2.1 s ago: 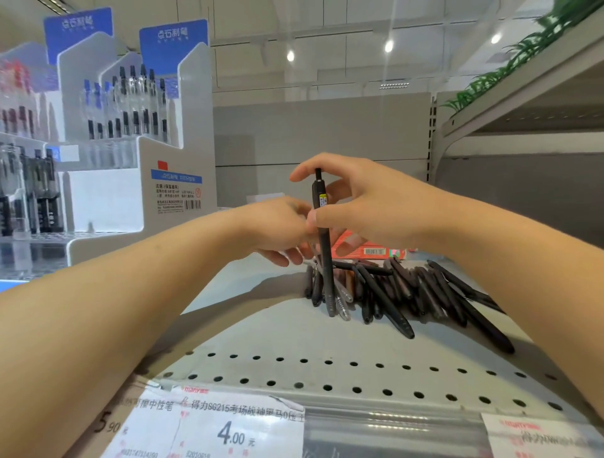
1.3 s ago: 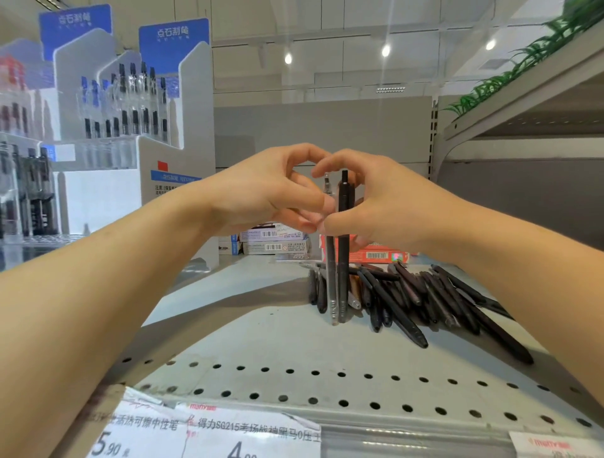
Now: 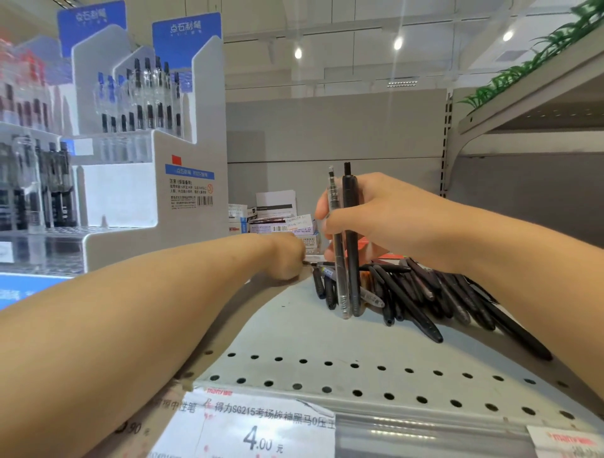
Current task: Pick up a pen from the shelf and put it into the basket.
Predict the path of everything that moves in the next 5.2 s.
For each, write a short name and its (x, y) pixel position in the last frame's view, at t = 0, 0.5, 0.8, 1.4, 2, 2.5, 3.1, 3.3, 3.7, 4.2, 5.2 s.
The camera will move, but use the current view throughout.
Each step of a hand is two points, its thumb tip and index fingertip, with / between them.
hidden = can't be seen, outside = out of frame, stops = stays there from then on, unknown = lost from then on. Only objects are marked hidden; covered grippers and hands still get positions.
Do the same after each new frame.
bunch of black and clear pens: (347, 242) (355, 242) (367, 242) (374, 226) (355, 246) (363, 246) stops
left hand: (295, 262)/(292, 268) (278, 186)/(293, 168) (314, 144)/(321, 139) (316, 204)/(319, 216) (334, 249)/(330, 265) (327, 195)/(336, 186) (326, 215)/(344, 212) (318, 266)/(325, 274) (321, 249)/(320, 257) (324, 163)/(327, 139) (319, 271)/(319, 275)
right hand: (321, 224)/(316, 223) (322, 224)/(336, 223) (338, 178)/(345, 205) (355, 155)/(345, 168) (315, 220)/(322, 226) (323, 218)/(324, 215) (334, 223)/(334, 216) (327, 228)/(326, 207) (314, 232)/(320, 225) (318, 214)/(320, 210) (323, 230)/(327, 214)

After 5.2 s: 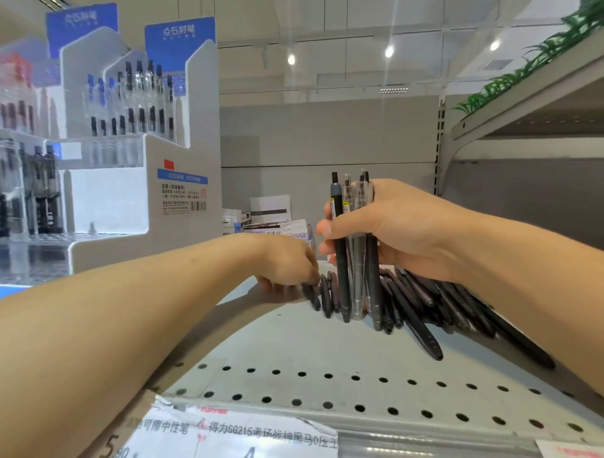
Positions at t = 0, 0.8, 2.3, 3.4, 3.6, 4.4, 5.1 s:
bunch of black and clear pens: (357, 250) (352, 250) (357, 247) (469, 180) outside outside outside
left hand: (314, 276)/(315, 280) (332, 215)/(330, 211) (312, 216)/(313, 211) (392, 178)/(392, 186) (536, 219)/(526, 211) outside outside
right hand: (319, 235)/(323, 219) (322, 234)/(316, 216) (328, 234)/(321, 217) (418, 160)/(421, 156) (532, 183)/(535, 171) outside/(599, 348) outside/(581, 352)

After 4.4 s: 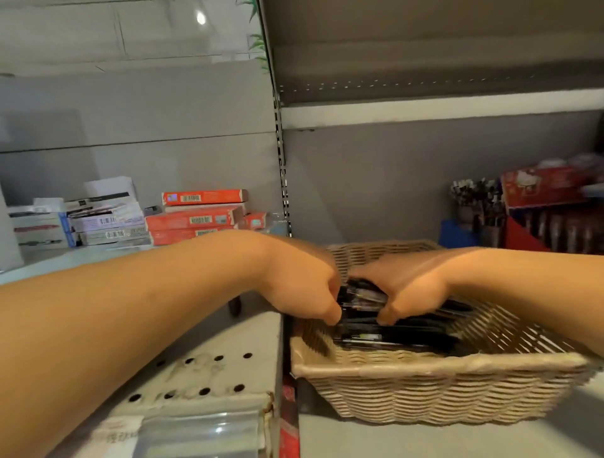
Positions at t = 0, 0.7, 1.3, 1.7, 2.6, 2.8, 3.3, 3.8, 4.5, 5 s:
bunch of black and clear pens: (370, 304) (372, 333) (338, 325) hidden hidden hidden hidden hidden hidden hidden
bunch of black pens with one orange pen: hidden hidden hidden hidden (82, 212) (72, 226) (46, 236) (100, 233) (66, 235) (65, 232)
left hand: (342, 316)/(324, 316) (343, 304)/(333, 309) (151, 234)/(154, 238) (97, 270)/(78, 275) (65, 239)/(82, 229) (46, 226)/(80, 236) (104, 271)/(90, 282) (63, 230)/(78, 198) (96, 252)/(128, 242) (113, 263)/(129, 268)
right hand: (374, 324)/(346, 300) (388, 366)/(338, 305) (208, 232)/(218, 212) (68, 213)/(86, 208) (69, 172)/(69, 142) (53, 183)/(27, 142) (24, 213)/outside (78, 202)/(86, 211) (47, 196)/(43, 208) (45, 190)/(40, 199)

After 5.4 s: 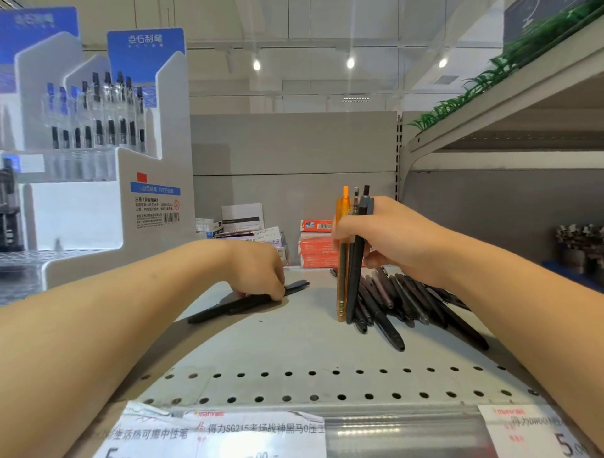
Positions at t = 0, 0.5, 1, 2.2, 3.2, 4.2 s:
bunch of black pens with one orange pen: (352, 256) (354, 256) (348, 255) (391, 195) (357, 249) (357, 255)
left hand: (281, 292)/(282, 287) (304, 252)/(312, 243) (326, 240)/(330, 215) (341, 258)/(347, 261) (310, 229)/(317, 216) (289, 296)/(296, 273)
right hand: (328, 228)/(342, 236) (328, 227)/(337, 233) (321, 217)/(316, 221) (365, 178)/(365, 177) (322, 234)/(317, 224) (331, 235)/(325, 204)

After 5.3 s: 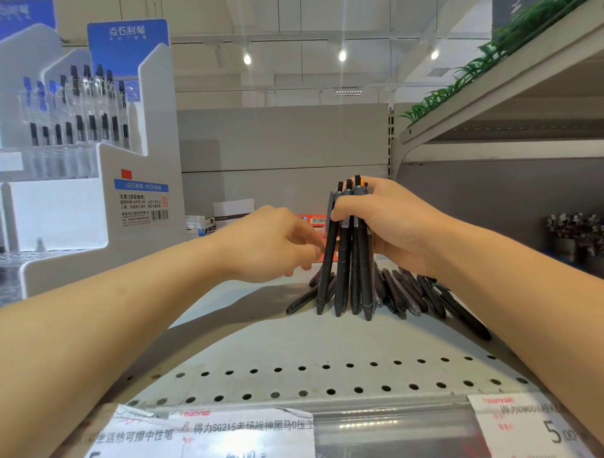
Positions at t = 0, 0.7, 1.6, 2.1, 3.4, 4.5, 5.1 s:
bunch of black pens with one orange pen: (349, 247) (359, 248) (352, 253) (448, 202) outside outside hidden
bunch of black pens: hidden hidden hidden (322, 282) (322, 282) (322, 282) (283, 284)
left hand: (316, 247)/(329, 257) (288, 270)/(291, 276) (324, 253)/(320, 270) (357, 236)/(357, 243) (562, 323)/(538, 326) (330, 254)/(309, 258) (300, 276)/(293, 288)
right hand: (328, 215)/(332, 208) (320, 217)/(321, 198) (313, 235)/(319, 213) (381, 176)/(391, 165) (567, 359)/(503, 320) (441, 270)/(425, 251) (330, 187)/(336, 192)

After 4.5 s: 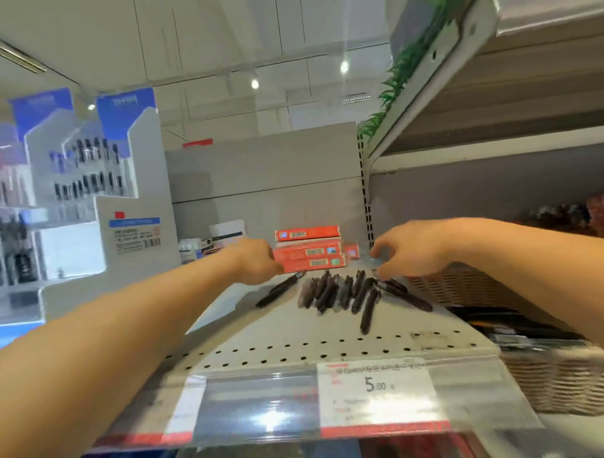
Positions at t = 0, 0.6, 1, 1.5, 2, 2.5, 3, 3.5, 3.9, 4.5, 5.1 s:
bunch of black pens: (279, 289) (247, 293) (258, 243) (273, 260) (264, 261) (271, 262) stops
black retractable pen: (369, 311) (369, 311) (369, 311) (369, 311) (369, 311) (369, 311) (369, 311) (369, 311) (369, 311) (369, 311) (359, 299)
left hand: (287, 266)/(274, 270) (266, 286)/(261, 296) (277, 234)/(280, 237) (292, 241)/(294, 240) (285, 236)/(291, 234) (280, 205)/(298, 230) (290, 222)/(295, 235) (295, 234)/(296, 237) (281, 207)/(293, 232) (285, 222)/(289, 221) (285, 221)/(290, 218)
right hand: (371, 274)/(368, 258) (270, 212)/(280, 215) (316, 206)/(319, 209) (390, 286)/(387, 283) (401, 278)/(399, 282) (287, 255)/(287, 246) (312, 229)/(315, 233) (394, 272)/(399, 278) (300, 238)/(292, 229) (357, 247)/(359, 252) (352, 256)/(357, 264)

